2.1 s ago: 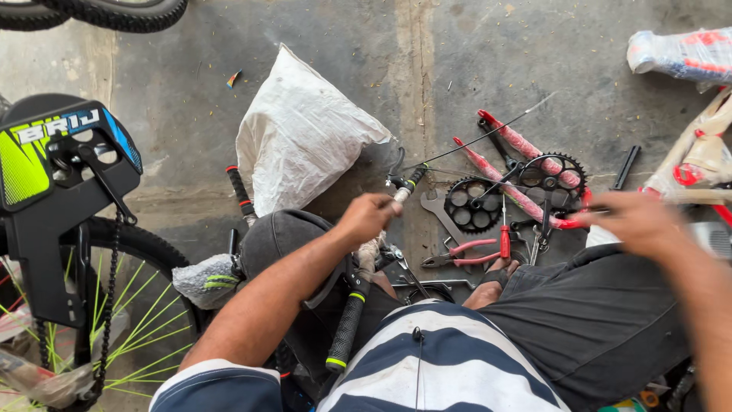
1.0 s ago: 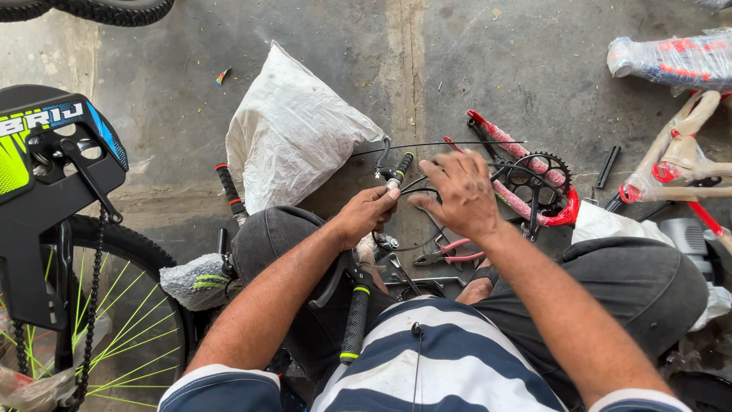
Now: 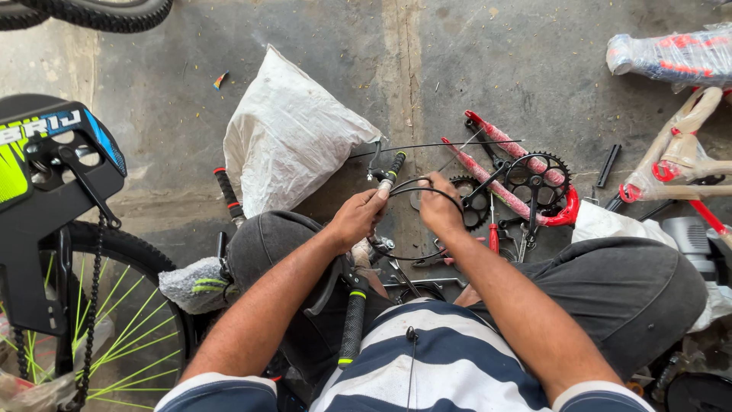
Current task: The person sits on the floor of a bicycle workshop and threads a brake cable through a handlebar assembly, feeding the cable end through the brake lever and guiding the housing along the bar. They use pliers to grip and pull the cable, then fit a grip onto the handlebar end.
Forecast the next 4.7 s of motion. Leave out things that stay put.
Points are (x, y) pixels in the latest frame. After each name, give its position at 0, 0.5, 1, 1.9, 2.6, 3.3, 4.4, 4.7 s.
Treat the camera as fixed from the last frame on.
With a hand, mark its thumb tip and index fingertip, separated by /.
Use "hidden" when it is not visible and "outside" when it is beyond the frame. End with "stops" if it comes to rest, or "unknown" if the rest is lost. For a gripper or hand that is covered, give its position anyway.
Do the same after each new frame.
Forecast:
looped black brake cable: (435, 191) (412, 178) (443, 173) (429, 154) (408, 169) (383, 152) (422, 201) (375, 221)
left hand: (385, 192)/(381, 212) (372, 183)/(371, 199) (376, 183)/(373, 201) (368, 183)/(372, 203) (368, 183)/(368, 183) (395, 229)/(395, 202) (378, 233)/(389, 220) (362, 241)/(358, 237)
right hand: (418, 177)/(420, 180) (419, 212)/(409, 206) (498, 179)/(510, 176) (428, 196)/(419, 191) (451, 184)/(450, 170) (372, 249)/(365, 232) (379, 231)/(372, 219) (404, 263)/(403, 249)

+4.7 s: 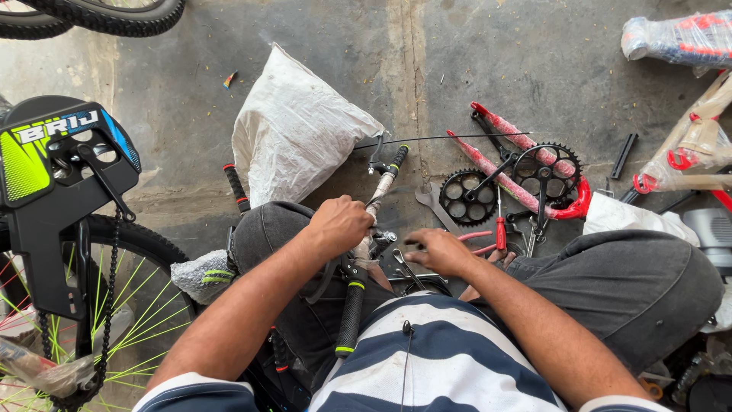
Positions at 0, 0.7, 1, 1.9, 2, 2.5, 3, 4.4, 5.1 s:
handlebar with black and green grips: (363, 240) (365, 233) (363, 229) (409, 168) (403, 197) (379, 225) (381, 239) stops
looped black brake cable: (377, 215) (409, 209) (402, 209) (370, 177) (366, 173) (366, 202) (379, 212) stops
black brake cable housing: (441, 136) (441, 136) (441, 136) (441, 136) (441, 136) (441, 136) (450, 156) (465, 171) (351, 202)
left hand: (362, 234)/(359, 230) (373, 255)/(369, 213) (368, 251)/(366, 221) (306, 151)/(276, 98) (308, 206)/(300, 156) (309, 302)/(304, 279) (292, 288)/(286, 270) (406, 167)/(421, 133) (491, 236)/(490, 214)
right hand: (406, 257)/(406, 242) (426, 223)/(429, 207) (416, 219)/(419, 208) (409, 188)/(396, 175) (397, 210)/(381, 197) (429, 168)/(420, 155) (483, 158)/(482, 152) (489, 184)/(489, 164) (502, 229)/(495, 211)

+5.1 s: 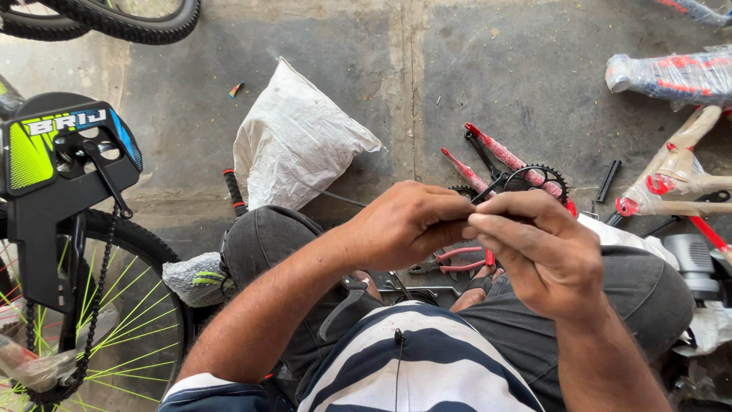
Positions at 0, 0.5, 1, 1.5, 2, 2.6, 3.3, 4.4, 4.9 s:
black brake cable housing: (349, 201) (303, 186) (274, 176) (355, 187) (358, 186) (361, 197) hidden (431, 217) (181, 146)
silver inner brake wire: (474, 211) (532, 179) (493, 194) (460, 207) (466, 204) (481, 203) hidden hidden (158, 115)
left hand: (479, 239)/(478, 220) (376, 197)/(374, 191) (355, 200)/(363, 191) (456, 228)/(460, 221) (437, 242)/(443, 233) (466, 226)/(462, 219) (422, 195)/(419, 187) (402, 211)/(396, 217) (59, 87)/(57, 74)
right hand: (489, 233)/(482, 216) (657, 209)/(671, 199) (679, 200)/(685, 191) (458, 246)/(426, 223) (434, 220)/(420, 210) (500, 216)/(506, 191) (697, 340)/(699, 332) (463, 273)/(477, 245) (445, 238)/(432, 240)

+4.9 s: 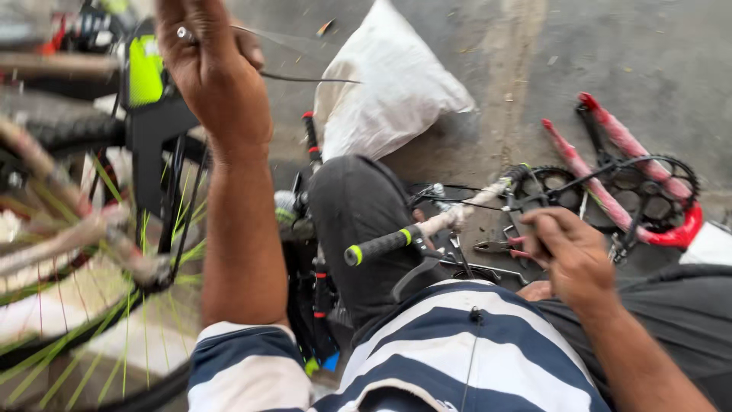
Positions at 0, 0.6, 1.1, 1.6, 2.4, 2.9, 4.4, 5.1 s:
handlebar with black and green grips: (452, 216) (449, 199) (486, 152) (503, 124) (483, 128) (499, 155) (530, 124) (562, 97)
looped black brake cable: (457, 195) hidden hidden hidden hidden hidden (441, 100) hidden
black brake cable housing: (292, 78) (333, 113) (364, 139) (362, 130) (368, 128) (372, 126) (407, 103) (422, 90)
silver inner brake wire: (274, 40) (362, 36) (416, 34) outside (505, 197) (617, 241) (535, 146) (615, 75)
left hand: outside (260, 124)/(254, 126) (501, 169)/(483, 78) (507, 162)/(495, 63) (516, 88)/(493, 43) (545, 136)/(509, 108) (594, 47)/(541, 14) (628, 27)/outside
right hand: (541, 223)/(523, 223) (418, 223)/(421, 194) (505, 137)/(493, 122) (510, 113)/(505, 99) (528, 190)/(512, 193) (606, 238)/(635, 230) (517, 168)/(528, 155) (569, 133)/(591, 106)

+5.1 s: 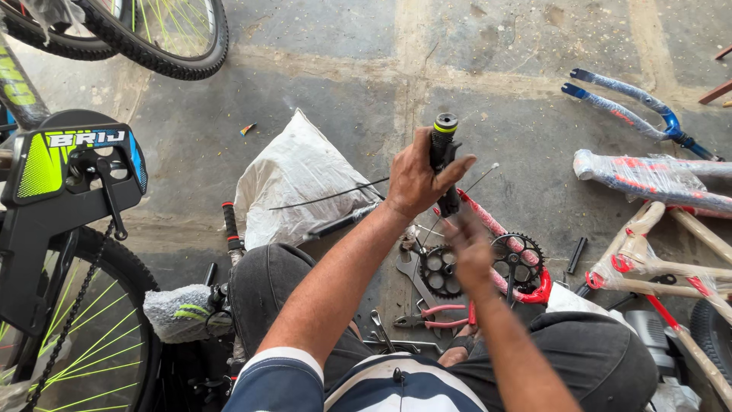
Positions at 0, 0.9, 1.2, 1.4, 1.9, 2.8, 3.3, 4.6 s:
handlebar with black and green grips: (440, 200) (455, 197) (458, 200) (458, 201) (459, 200) (455, 203) (458, 209) (448, 206)
looped black brake cable: hidden (363, 199) (361, 202) (362, 203) (366, 204) (369, 205) (373, 209) (379, 211)
black brake cable housing: (337, 195) (344, 194) (344, 196) (344, 197) (348, 196) (351, 195) (355, 197) (357, 196)
silver inner brake wire: (471, 185) (477, 208) (489, 203) (479, 210) (476, 212) (475, 212) (485, 214) (484, 198)
left hand: (470, 161)/(440, 139) (485, 157)/(454, 138) (487, 157)/(455, 141) (486, 159)/(453, 143) (485, 158)/(453, 143) (484, 160)/(451, 143) (491, 164)/(458, 147) (489, 157)/(452, 150)
right hand: (449, 225)/(461, 205) (482, 205)/(478, 206) (487, 199)/(489, 196) (478, 209)/(487, 211) (469, 214)/(483, 200) (472, 209)/(481, 201) (488, 204)/(497, 212) (484, 201)/(487, 200)

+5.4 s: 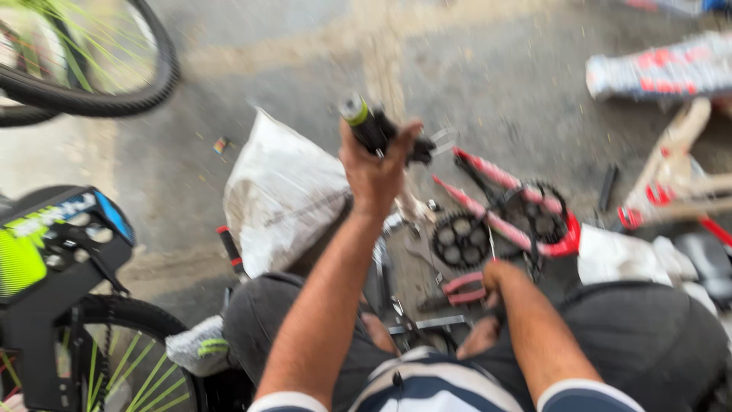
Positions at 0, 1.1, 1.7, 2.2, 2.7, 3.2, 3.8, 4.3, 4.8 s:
handlebar with black and green grips: (403, 195) (404, 196) (400, 201) (387, 204) (374, 204) (370, 215) (340, 307) (318, 332) (318, 332)
black brake cable housing: hidden (311, 214) (309, 214) (293, 220) (266, 226) hidden hidden (302, 308) (240, 271)
silver inner brake wire: (441, 140) (444, 130) (441, 134) (412, 186) (423, 209) (521, 186) (489, 250) (401, 301) (410, 297)
red-handled screwdriver: (493, 261) (465, 194) (462, 219) (441, 198) (452, 218) (632, 200) (632, 214) (477, 342) (487, 366)
left hand: (413, 128)/(380, 122) (404, 117)/(385, 121) (399, 116)/(381, 123) (383, 130)/(368, 136) (342, 111)/(327, 124) (338, 125)/(316, 116) (306, 357)/(292, 312) (282, 294)/(287, 280) (339, 290)/(338, 269)
right hand: (482, 288)/(486, 281) (472, 211)/(466, 188) (447, 221)/(457, 205) (415, 189)/(416, 196) (430, 216)/(433, 217) (625, 195)/(628, 193) (603, 194)/(604, 190) (447, 321)/(446, 296) (447, 334)/(449, 307)

